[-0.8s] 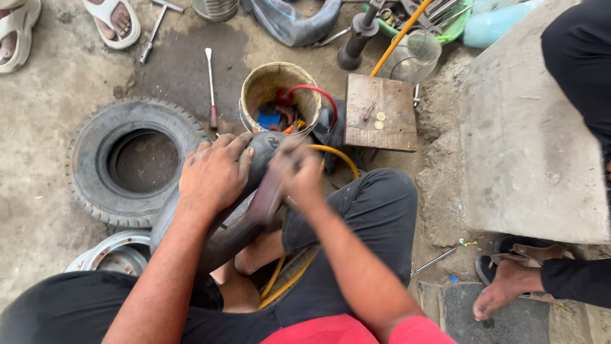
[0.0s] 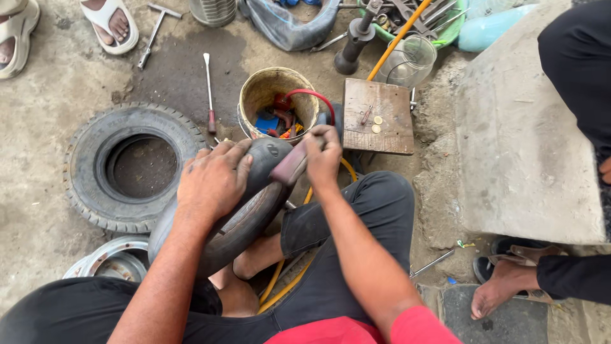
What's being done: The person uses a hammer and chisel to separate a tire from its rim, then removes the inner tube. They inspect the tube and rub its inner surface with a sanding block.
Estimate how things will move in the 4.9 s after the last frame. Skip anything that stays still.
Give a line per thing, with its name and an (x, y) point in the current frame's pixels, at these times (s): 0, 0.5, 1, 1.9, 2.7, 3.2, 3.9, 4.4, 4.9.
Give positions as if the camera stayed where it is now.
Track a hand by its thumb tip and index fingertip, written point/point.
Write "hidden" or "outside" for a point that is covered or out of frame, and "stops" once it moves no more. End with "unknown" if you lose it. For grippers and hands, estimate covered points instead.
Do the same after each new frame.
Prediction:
black inflated inner tube: (221, 205) (216, 210) (215, 212) (222, 207) (197, 196) (137, 185) (143, 175) (135, 186) (187, 182)
maroon sanding block: (292, 161) (270, 199) (259, 211) (295, 161) (343, 124) (346, 119) (351, 112) stops
left hand: (248, 161)/(247, 142) (247, 160)/(247, 142) (248, 163)/(246, 144) (244, 158)/(245, 140) (190, 182)/(167, 138) (149, 183)/(105, 159) (166, 165)/(126, 151) (154, 160)/(112, 151) (184, 177)/(148, 142)
right hand: (300, 151)/(302, 146) (284, 160)/(287, 153) (276, 172)/(280, 163) (300, 147)/(303, 144) (353, 116)/(356, 105) (356, 113)/(375, 95) (368, 107)/(373, 98) (378, 116)/(382, 111) (314, 129)/(310, 123)

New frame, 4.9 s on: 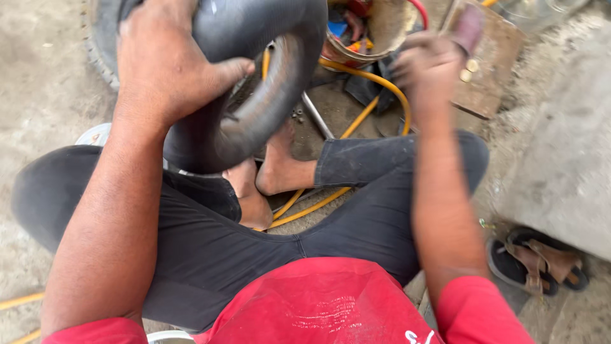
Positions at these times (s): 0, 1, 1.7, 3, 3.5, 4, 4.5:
black inflated inner tube: (243, 76) (254, 90) (255, 94) (253, 103) (252, 97) (252, 60) (249, 51)
left hand: (242, 69)/(206, 1) (256, 66)/(223, 5) (258, 74)/outside (251, 77)/outside (255, 78)/outside (224, 59)/outside (222, 47)/outside
right hand: (403, 53)/(403, 44) (269, 119)/(267, 117) (267, 120)/(264, 141) (260, 123)/(252, 120) (256, 123)/(253, 118) (244, 115)/(240, 115) (238, 101)/(231, 99)

